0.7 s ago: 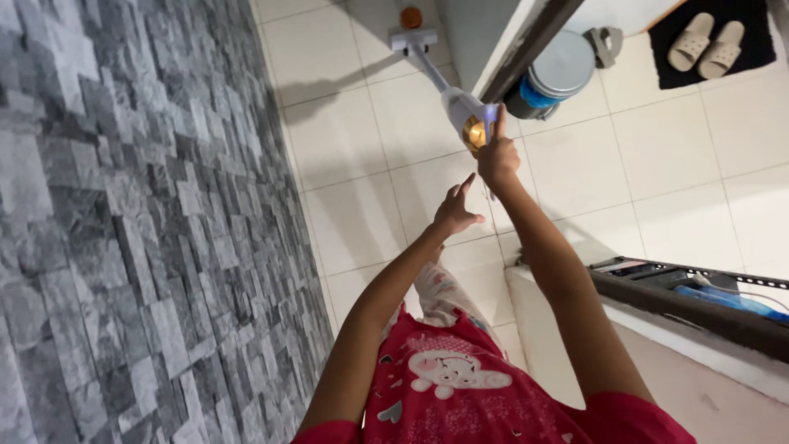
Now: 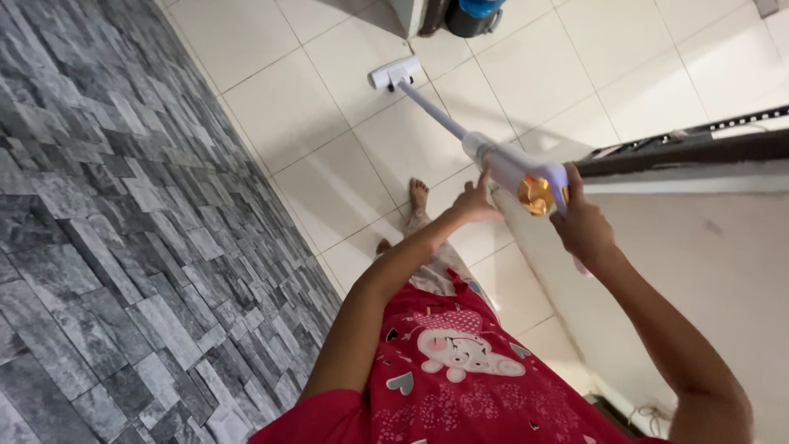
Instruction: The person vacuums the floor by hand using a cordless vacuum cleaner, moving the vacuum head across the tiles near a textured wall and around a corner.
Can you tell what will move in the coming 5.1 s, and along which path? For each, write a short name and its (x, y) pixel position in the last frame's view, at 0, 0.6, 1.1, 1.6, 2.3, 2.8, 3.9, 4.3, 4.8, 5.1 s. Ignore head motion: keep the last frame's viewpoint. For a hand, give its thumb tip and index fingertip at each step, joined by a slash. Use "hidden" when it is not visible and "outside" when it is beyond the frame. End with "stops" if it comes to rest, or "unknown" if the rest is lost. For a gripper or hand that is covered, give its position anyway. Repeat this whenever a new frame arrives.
white and lavender cordless stick vacuum: (487, 153) (498, 107) (479, 45) outside (461, 36) (521, 180) (567, 297) (593, 353) (550, 264) (474, 192)
left hand: (501, 219)/(485, 162) (500, 205)/(484, 150) (496, 145)/(464, 101) (446, 117)/(408, 88) (451, 138)/(418, 105) (522, 230)/(522, 187) (601, 372)/(622, 324) (637, 423)/(648, 389) (575, 295)/(586, 281) (482, 217)/(491, 209)
right hand: (555, 215)/(578, 166) (579, 148)/(595, 94) (540, 96)/(552, 41) (487, 8)/outside (512, 86)/(531, 29) (615, 254)/(635, 193) (654, 380)/(650, 346) outside/(702, 430) (644, 338)/(644, 313) (516, 250)/(521, 228)

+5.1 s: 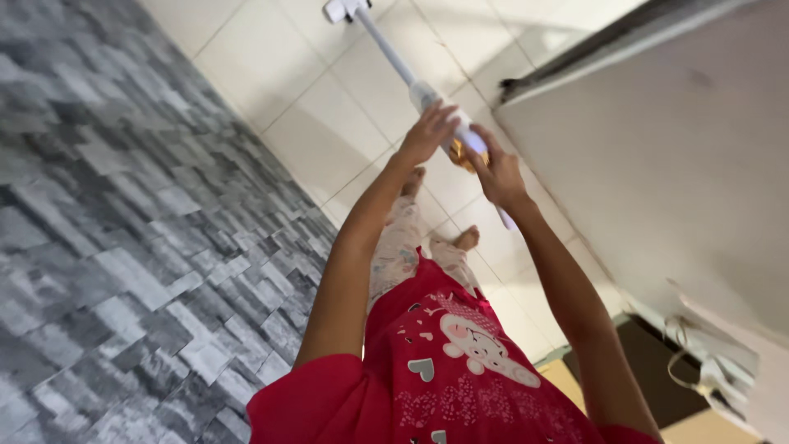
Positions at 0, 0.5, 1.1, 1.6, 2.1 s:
white and lavender cordless stick vacuum: (425, 99) (455, 132) (516, 231) (399, 98) (404, 104)
left hand: (450, 130)/(459, 120) (462, 190)/(484, 149) (528, 289)/(564, 254) (434, 163)/(419, 110) (415, 179)/(392, 133)
right hand: (467, 153)/(474, 128) (516, 186)/(523, 162) (598, 318)/(600, 291) (434, 136)/(439, 109) (441, 140)/(447, 115)

